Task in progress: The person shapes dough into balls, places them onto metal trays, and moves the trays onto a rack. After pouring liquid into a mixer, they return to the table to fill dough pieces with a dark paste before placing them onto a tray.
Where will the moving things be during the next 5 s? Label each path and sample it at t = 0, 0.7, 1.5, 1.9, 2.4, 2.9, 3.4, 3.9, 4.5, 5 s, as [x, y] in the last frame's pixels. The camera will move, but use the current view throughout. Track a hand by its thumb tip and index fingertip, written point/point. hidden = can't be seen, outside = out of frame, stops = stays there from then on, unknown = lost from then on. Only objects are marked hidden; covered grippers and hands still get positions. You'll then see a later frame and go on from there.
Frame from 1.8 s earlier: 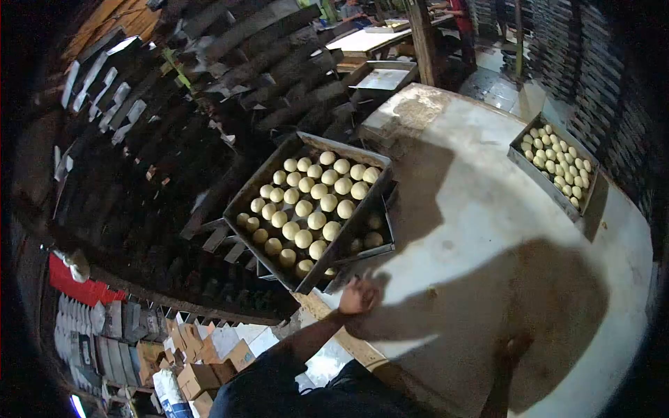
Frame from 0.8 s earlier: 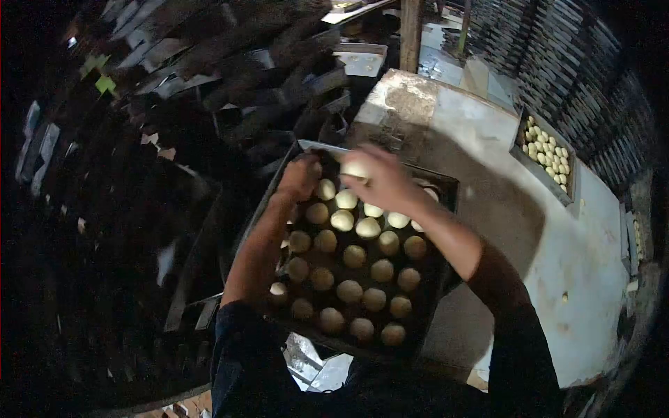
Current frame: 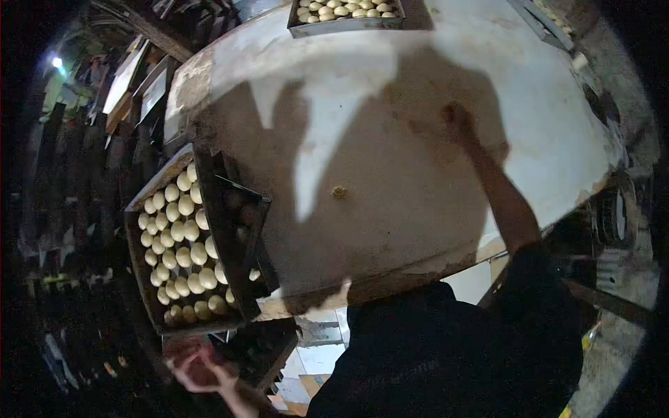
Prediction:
metal tray of dough balls in rows: [186, 249] [186, 249] [186, 249] [186, 249] [186, 249] [186, 249] [186, 249] [186, 249] [161, 262] [206, 193]
metal tray of dough balls in rows: [247, 225] [247, 225] [247, 225] [247, 225] [247, 225] [247, 225] [247, 225] [247, 225] [247, 225] [184, 270]
small dough ball: hidden hidden [437, 13] hidden hidden hidden hidden hidden [366, 275] [366, 275]
left hand: [203, 345]/[191, 341] [349, 245]/[339, 245] [344, 245]/[323, 242] [354, 225]/[338, 222] [357, 226]/[338, 221] [357, 228]/[339, 222] [369, 252]/[365, 243] [174, 341]/[157, 344] [161, 322]/[146, 314] [161, 317]/[145, 310]
right hand: [437, 116]/[442, 114] [452, 80]/[448, 81] [432, 20]/[437, 16] [455, 149]/[460, 132] [435, 215]/[434, 194] [442, 189]/[443, 171] [440, 189]/[439, 184] [269, 272]/[276, 237] [249, 309]/[244, 290] [269, 239]/[272, 246]

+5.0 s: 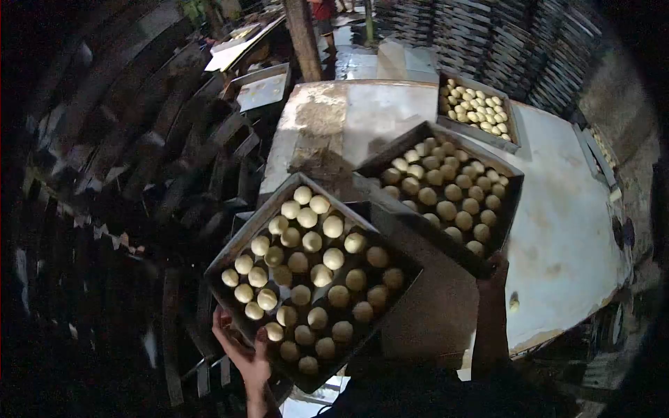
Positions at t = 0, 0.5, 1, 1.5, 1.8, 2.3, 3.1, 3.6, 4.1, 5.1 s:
metal tray of dough balls in rows: [444, 193] [454, 194] [453, 152] stops
metal tray of dough balls in rows: [311, 277] [312, 279] [330, 283] [459, 192] [462, 196] [460, 144] stops
metal tray of crowded dough balls: [476, 111] [476, 111] [476, 111] [476, 111] [476, 111] [476, 111] [467, 115] [475, 104] [489, 152] [467, 107]
left hand: [265, 331]/[221, 310] [288, 368]/[265, 352] [294, 387]/[286, 372] [441, 252]/[433, 230] [425, 235]/[416, 214] [392, 309]/[374, 293] [454, 280]/[443, 263] [458, 272]/[441, 257] [472, 265]/[452, 249] [443, 183]/[429, 180]
right hand: [495, 252]/[493, 259] [475, 261]/[480, 248] [453, 289]/[453, 273] [539, 248]/[533, 246] [538, 253]/[529, 243] [535, 283]/[523, 276] [511, 150]/[512, 143] [537, 103]/[529, 109] [553, 206]/[565, 183] [515, 316]/[515, 301]

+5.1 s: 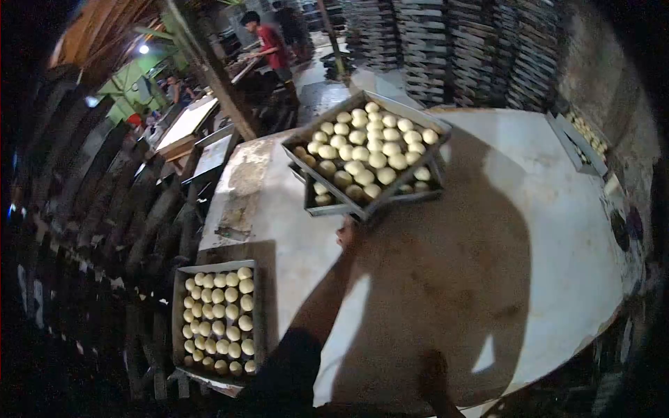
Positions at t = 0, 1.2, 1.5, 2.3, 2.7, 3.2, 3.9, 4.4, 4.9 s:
small dough ball: hidden hidden [438, 326] [313, 271] stops
left hand: [360, 222]/[349, 221] [251, 360]/[244, 347] [242, 389]/[230, 382] outside outside [270, 396]/[265, 390] [280, 327]/[275, 323] [279, 327]/[275, 322] [274, 342]/[274, 336]
right hand: [423, 373]/[426, 356] [453, 331]/[459, 320] [418, 352]/[424, 343] outside outside [341, 391]/[346, 386] [341, 382]/[347, 379] [338, 381]/[345, 378] [337, 387]/[344, 384]

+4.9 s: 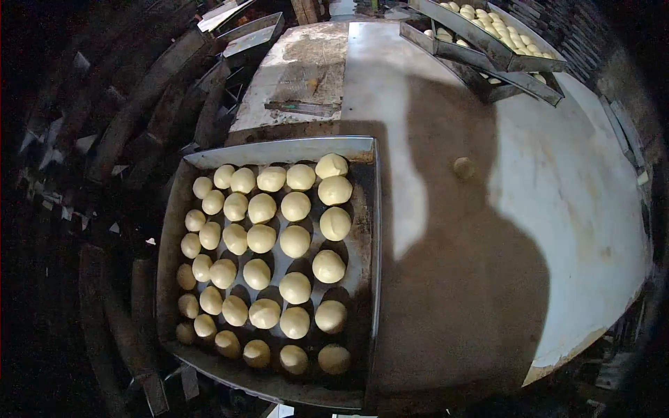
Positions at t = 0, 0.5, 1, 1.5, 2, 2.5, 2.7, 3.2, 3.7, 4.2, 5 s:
plastic-wrapped block of dark paste: hidden hidden outside outside outside [545, 298] [543, 292] [536, 288] [549, 318] [556, 298] [484, 286]
left hand: [333, 291]/[329, 282] [334, 351]/[335, 338] outside unknown
right hand: [428, 354]/[433, 347] [429, 364]/[434, 356] outside/[426, 415] outside outside/[544, 403] [584, 268]/[573, 242] [559, 186]/[560, 181] [536, 378]/[546, 361] [586, 351]/[585, 351] [597, 338]/[599, 334] [577, 248]/[576, 244]

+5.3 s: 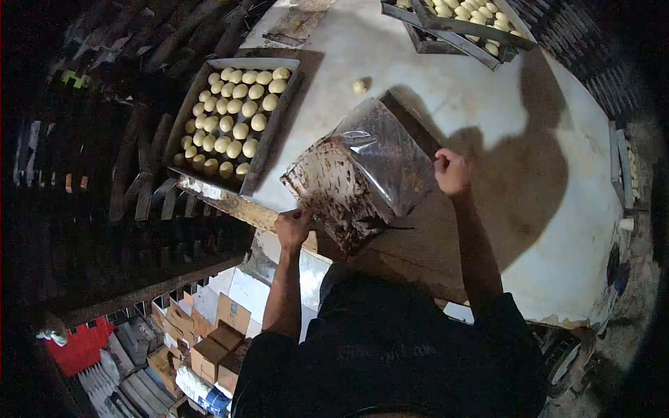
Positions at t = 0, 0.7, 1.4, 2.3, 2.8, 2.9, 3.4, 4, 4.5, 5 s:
plastic-wrapped block of dark paste: [363, 175] [369, 164] [367, 157] stops
empty dark baking tray: hidden hidden hidden [440, 160] [540, 202] [549, 202] [550, 209] stops
pale dough ball: [244, 171] [244, 171] [244, 171] [244, 171] [244, 171] [244, 171] [229, 181] [270, 349] [225, 394] [276, 336]
left hand: [311, 209]/[304, 216] [323, 222]/[321, 226] [98, 212]/[108, 206] [235, 188]/[236, 168] [249, 188]/[248, 185] [249, 194]/[246, 193] [248, 160]/[236, 166] [268, 372]/[240, 338] [223, 402]/[209, 385] [273, 351]/[287, 341]
right hand: [438, 159]/[440, 155] [428, 125]/[436, 117] [360, 131]/[368, 119] [503, 263]/[514, 256] [530, 266]/[529, 256] [540, 264]/[541, 257] [563, 282]/[569, 280] [270, 374]/[253, 353] outside/[226, 416] [281, 330]/[282, 314]

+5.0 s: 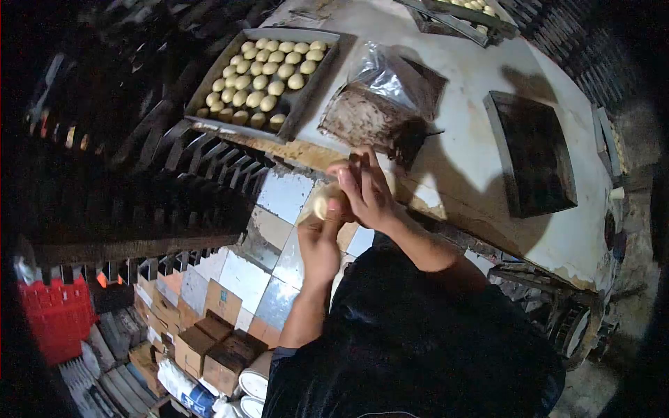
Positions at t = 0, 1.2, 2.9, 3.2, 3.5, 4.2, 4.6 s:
pale dough ball: [326, 204] [357, 167] [377, 144] [371, 142] [339, 183] [321, 310] [458, 227]
dark spoon: [433, 133] [437, 147] [425, 153] [437, 161] stops
left hand: [332, 199]/[343, 196] [362, 162]/[367, 157] [360, 137]/[374, 136] [373, 144]/[365, 131] [365, 219]/[307, 177] [348, 343]/[322, 284] [487, 248]/[464, 212]
right hand: [343, 174]/[341, 166] [446, 151]/[448, 146] [430, 151]/[429, 147] [397, 135]/[391, 132] [352, 205]/[358, 184] [334, 329]/[329, 318] [482, 246]/[489, 225]

